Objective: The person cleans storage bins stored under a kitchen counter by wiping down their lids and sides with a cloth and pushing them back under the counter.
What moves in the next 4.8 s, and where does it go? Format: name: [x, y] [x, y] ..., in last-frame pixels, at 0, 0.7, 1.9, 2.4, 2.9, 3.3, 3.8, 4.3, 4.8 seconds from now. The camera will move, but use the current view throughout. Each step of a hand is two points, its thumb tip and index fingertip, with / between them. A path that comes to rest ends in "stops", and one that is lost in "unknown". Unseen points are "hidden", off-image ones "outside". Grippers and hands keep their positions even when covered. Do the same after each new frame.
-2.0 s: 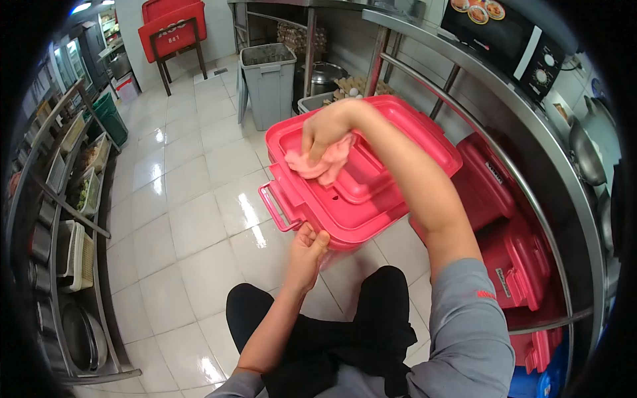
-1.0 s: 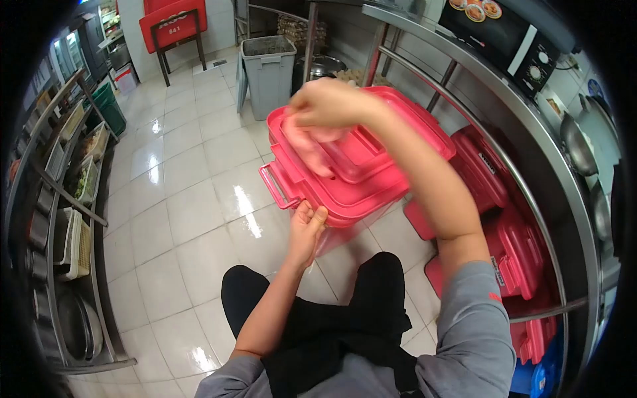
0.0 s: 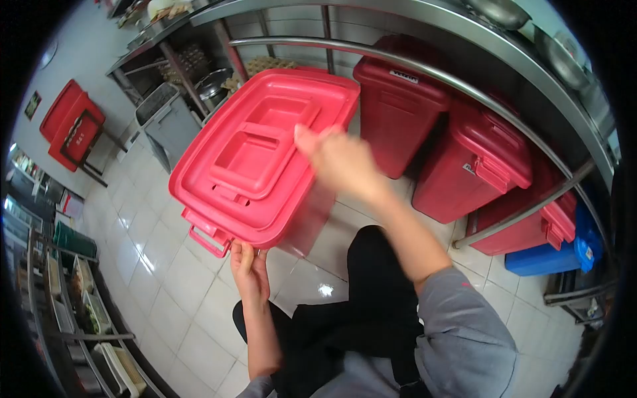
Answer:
red plastic storage bin with lid: [274, 164] [301, 161] [338, 158] [286, 160] [289, 164] [322, 171] [357, 166] [346, 166] [343, 162]
pink cleaning cloth: [314, 142] [346, 171] [337, 215] [346, 180] [347, 214] [386, 181] [387, 167] [356, 214] [357, 214]
left hand: [244, 242]/[245, 230] [228, 252]/[226, 227] [291, 221]/[292, 224] [213, 166]/[212, 149] [223, 178]/[218, 158] [277, 197]/[260, 170] [360, 219]/[316, 169] [324, 218]/[321, 188] [323, 218]/[323, 189]
right hand: [312, 155]/[314, 141] [345, 178]/[347, 167] [334, 208]/[332, 206] [336, 200]/[344, 186] [344, 216]/[345, 213] [381, 182]/[385, 175] [372, 181]/[377, 171] [354, 214]/[352, 212] [358, 209]/[358, 208]

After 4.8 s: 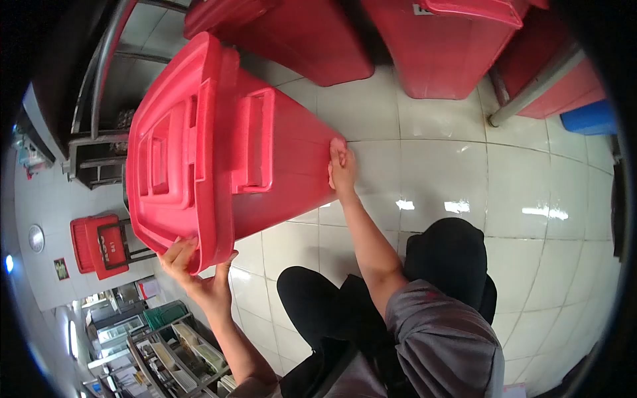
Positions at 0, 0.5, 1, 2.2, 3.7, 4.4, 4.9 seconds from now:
red plastic storage bin with lid: [227, 154] [205, 156] [190, 162] [185, 186] [185, 182] [209, 159] [211, 156]
pink cleaning cloth: [337, 157] [238, 66] [211, 79] [188, 185] [121, 186] [334, 177] [351, 176]
left hand: [234, 252]/[192, 243] [241, 263]/[198, 245] [233, 268]/[197, 248] [221, 278]/[189, 258] [228, 277]/[186, 251] [240, 259]/[188, 241] [256, 243]/[200, 234]
right hand: [334, 151]/[334, 149] [239, 54]/[235, 56] [225, 99]/[223, 95] [193, 175]/[190, 175] [91, 172]/[92, 152] [326, 172]/[324, 163] [352, 168]/[347, 163]

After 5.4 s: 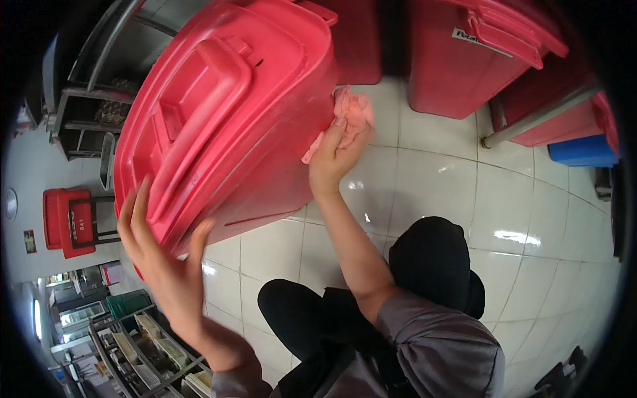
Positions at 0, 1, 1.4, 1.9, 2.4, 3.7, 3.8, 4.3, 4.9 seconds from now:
red plastic storage bin with lid: [234, 134] [231, 150] [229, 147] [240, 121] [236, 138] [154, 188] [156, 178] [144, 167] [143, 149]
pink cleaning cloth: [343, 119] [287, 96] [316, 142] [316, 158] [321, 192] [201, 84] [212, 90] [191, 83] hidden
left hand: [208, 217]/[146, 183] [221, 290]/[179, 272] [217, 283]/[176, 265] [213, 192]/[170, 171] [212, 187]/[176, 159] [183, 269]/[133, 280] [173, 263]/[128, 265] [172, 229]/[120, 246] [170, 189]/[116, 214]
right hand: [343, 120]/[350, 104] [284, 108]/[288, 103] [311, 138]/[309, 133] [303, 157]/[302, 140] [311, 188]/[308, 178] [181, 119]/[197, 71] [186, 125]/[207, 70] [149, 80]/[174, 61] unknown

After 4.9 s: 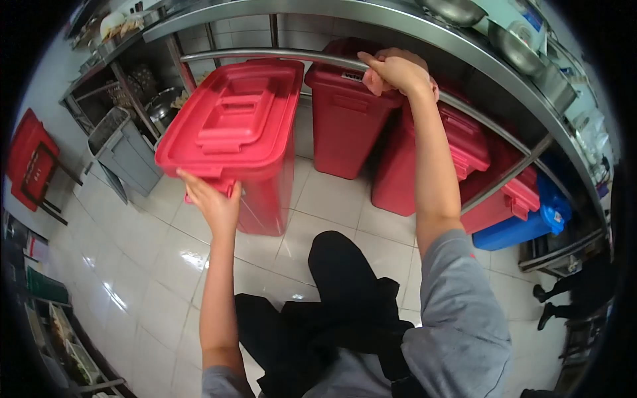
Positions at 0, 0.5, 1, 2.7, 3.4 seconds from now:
red plastic storage bin with lid: [241, 141] [265, 109] stops
pink cleaning cloth: [388, 76] [375, 80] [377, 80] [480, 240] [476, 273]
left hand: [238, 182]/[183, 169] [259, 116]/[218, 98] [267, 197]/[243, 183] [250, 379]/[246, 370] [235, 231]/[240, 226]
right hand: [361, 57]/[379, 71] [374, 52]/[383, 64] [376, 50]/[385, 61] [467, 225]/[460, 233] [471, 236]/[445, 239]

